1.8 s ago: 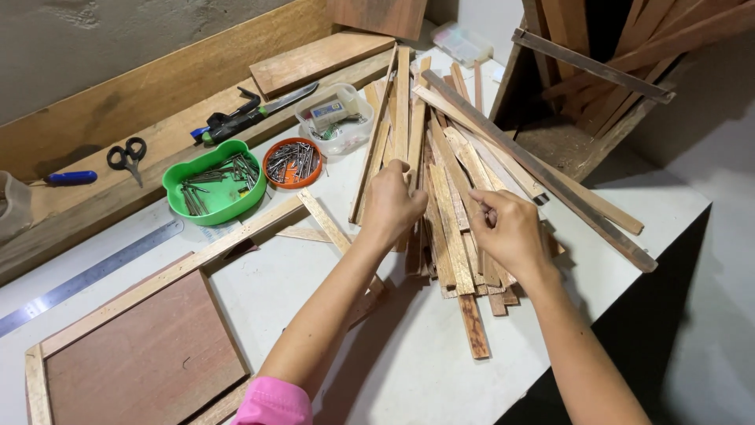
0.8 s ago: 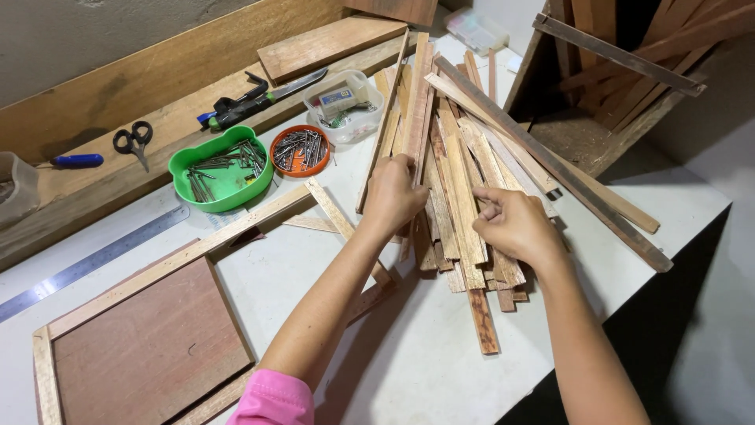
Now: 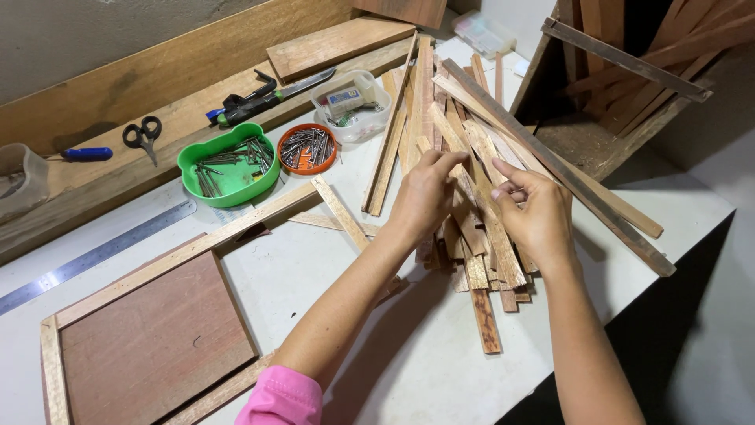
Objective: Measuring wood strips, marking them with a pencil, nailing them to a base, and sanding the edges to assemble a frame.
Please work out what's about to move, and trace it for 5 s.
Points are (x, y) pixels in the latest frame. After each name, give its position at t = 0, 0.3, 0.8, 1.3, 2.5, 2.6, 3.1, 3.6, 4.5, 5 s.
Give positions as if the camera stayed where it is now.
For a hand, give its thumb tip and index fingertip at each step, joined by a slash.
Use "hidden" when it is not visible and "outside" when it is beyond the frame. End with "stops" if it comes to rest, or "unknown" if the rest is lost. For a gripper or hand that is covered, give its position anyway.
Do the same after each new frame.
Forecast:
short light wood strip: (454, 175) (438, 152) (370, 232) (306, 343) (220, 361) (219, 360) (212, 333) (209, 319) (214, 313) (214, 313)
left hand: (451, 181)/(465, 156) (433, 186)/(462, 159) (357, 264)/(375, 241) (285, 387)/(298, 369) (172, 397)/(173, 375) (171, 396)/(172, 374) (169, 362)/(176, 345) (171, 343)/(177, 337) outside outside
right hand: (496, 194)/(495, 162) (492, 194)/(479, 177) (395, 270)/(393, 241) (325, 385)/(306, 363) (213, 377)/(185, 364) (211, 376)/(184, 362) (210, 347)/(187, 337) (201, 339)/(174, 328) outside outside

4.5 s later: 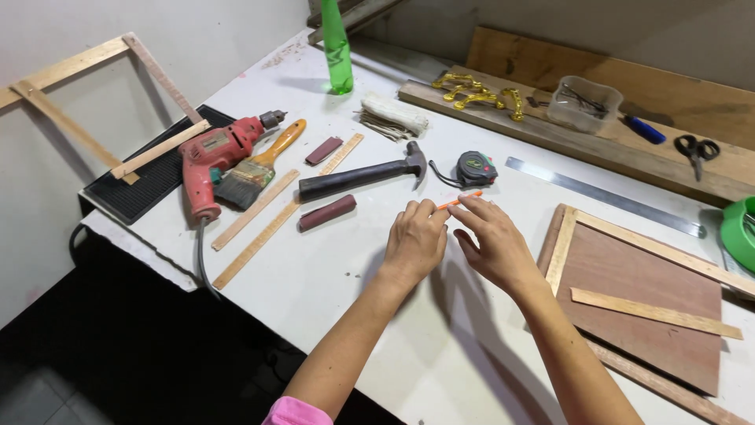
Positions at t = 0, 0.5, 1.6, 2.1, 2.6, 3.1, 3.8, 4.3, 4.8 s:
short light wood strip: (655, 313) (655, 313) (655, 313) (660, 306) (656, 308) outside outside outside outside
long maroon sandpaper roll: (327, 213) (327, 213) (482, 219) (673, 316) (732, 341) outside outside outside outside
rectangular wooden frame: (702, 325) (702, 325) (702, 325) (702, 325) (702, 325) (702, 325) (702, 325) (718, 334) (733, 334)
left hand: (442, 229)/(448, 215) (384, 225)/(386, 218) (488, 226)/(486, 219) (663, 311)/(668, 296) (647, 306)/(652, 311) outside outside outside outside
right hand: (459, 236)/(452, 207) (400, 232)/(389, 206) (481, 256)/(506, 213) (685, 334)/(724, 300) outside outside outside outside outside

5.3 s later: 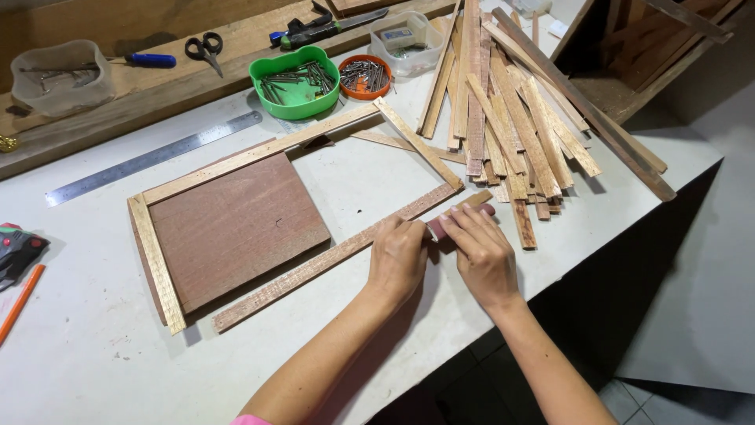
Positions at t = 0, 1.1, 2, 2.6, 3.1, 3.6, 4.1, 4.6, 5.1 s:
short light wood strip: (444, 218) (430, 223) (426, 228) (429, 225) (425, 226) (426, 220) (424, 222) (424, 228) (420, 220)
long maroon sandpaper roll: (460, 222) (446, 229) (466, 198) (472, 198) (459, 210) (441, 224) (441, 222) (467, 195) (433, 223)
left hand: (420, 242)/(420, 240) (397, 247)/(402, 240) (393, 249)/(403, 242) (392, 249)/(401, 245) (393, 249)/(400, 244) (393, 247)/(400, 242) (391, 247)/(400, 239) (389, 247)/(399, 247) (394, 245)/(393, 241)
right hand: (461, 235)/(442, 216) (436, 254)/(422, 235) (449, 215)/(440, 204) (454, 211)/(448, 203) (444, 227)/(435, 214) (428, 245)/(415, 231) (426, 234)/(417, 221) (452, 203)/(443, 194) (420, 251)/(405, 226)

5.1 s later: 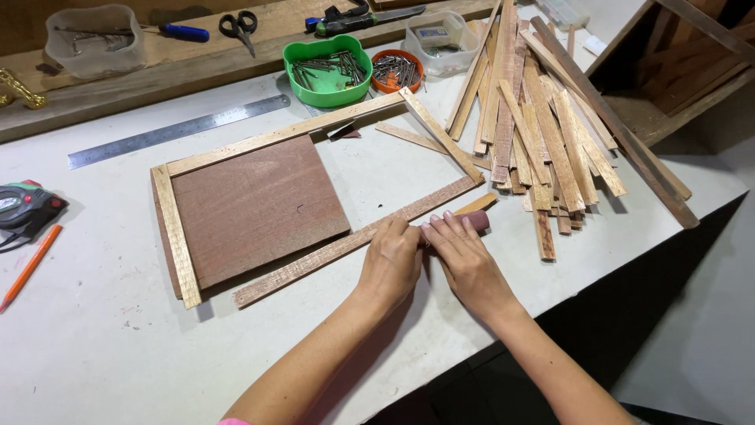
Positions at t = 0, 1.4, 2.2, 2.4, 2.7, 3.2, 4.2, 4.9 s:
short light wood strip: (446, 221) (441, 225) (443, 221) (441, 225) (443, 221) (441, 228) (431, 233) (347, 281)
long maroon sandpaper roll: (457, 226) (468, 214) (453, 224) (485, 206) (452, 227) (482, 211) (455, 233) (352, 289)
left hand: (415, 244)/(414, 240) (398, 249)/(403, 260) (398, 248)/(407, 253) (399, 247)/(406, 255) (406, 248)/(411, 245) (402, 247)/(408, 254) (397, 257)/(407, 242) (344, 311)/(331, 278)
right hand: (440, 252)/(428, 226) (457, 230)/(435, 212) (441, 245)/(423, 226) (469, 219)/(453, 204) (438, 246)/(421, 226) (465, 222)/(453, 206) (438, 250)/(429, 226) (357, 305)/(350, 275)

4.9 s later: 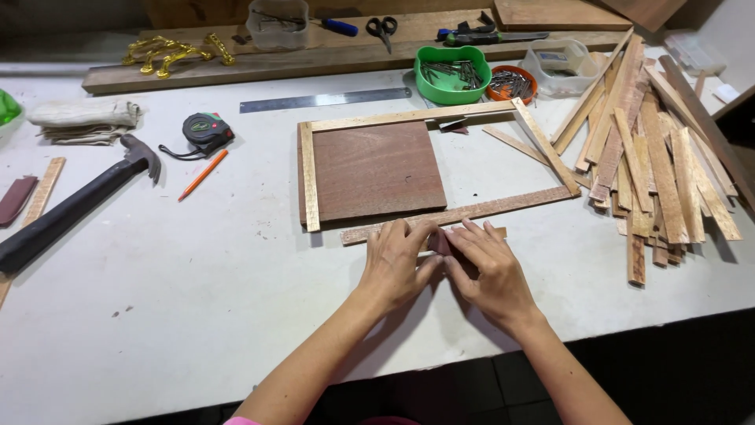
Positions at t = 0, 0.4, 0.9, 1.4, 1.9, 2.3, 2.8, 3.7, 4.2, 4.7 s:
short light wood strip: (446, 237) (385, 247) (312, 269) (208, 277) (162, 259) (176, 250) (172, 248) (175, 238) (169, 217) (167, 217)
long maroon sandpaper roll: (448, 246) (412, 261) (345, 267) (237, 270) (170, 256) (173, 250) (173, 248) (140, 254) (171, 219) (175, 214)
left hand: (437, 262)/(433, 231) (383, 266)/(391, 246) (329, 285)/(320, 265) (218, 284)/(215, 260) (174, 266)/(163, 261) (175, 262)/(167, 246) (177, 266)/(167, 240) (142, 261)/(138, 244) (170, 226)/(169, 209) (175, 223)/(174, 207)
right hand: (449, 260)/(450, 233) (405, 279)/(402, 245) (363, 281)/(334, 243) (258, 278)/(237, 252) (192, 265)/(159, 211) (201, 268)/(193, 234) (204, 263)/(193, 234) (206, 248)/(191, 225) (205, 230)/(190, 205) (202, 229)/(189, 206)

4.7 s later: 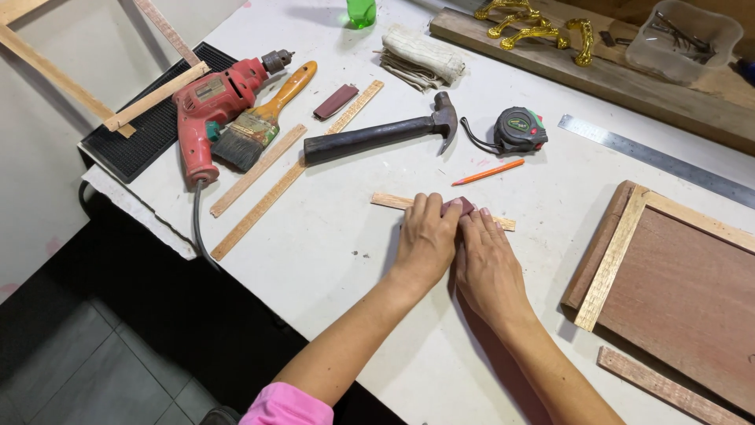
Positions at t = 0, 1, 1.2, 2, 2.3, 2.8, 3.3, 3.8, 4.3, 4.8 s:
short light wood strip: (444, 211) (444, 211) (444, 211) (437, 208) (434, 211) (437, 214) (437, 232) stops
long maroon sandpaper roll: (449, 211) (411, 203) (437, 210) (441, 209) (391, 196) (397, 200) (447, 223) (440, 227) (396, 222) (385, 220)
left hand: (444, 220)/(453, 204) (407, 210)/(415, 202) (426, 218)/(437, 208) (428, 215)/(440, 200) (389, 205)/(395, 192) (393, 211)/(399, 198) (441, 229)/(450, 224) (427, 231)/(439, 228) (395, 233)/(395, 229) (382, 232)/(383, 231)
right hand: (464, 244)/(467, 213) (468, 246)/(466, 212) (470, 246)/(467, 211) (470, 229)/(463, 212) (467, 222)/(463, 213) (468, 225)/(463, 216) (464, 251)/(454, 230) (467, 249)/(459, 229) (466, 247)/(458, 225) (470, 248)/(461, 220)

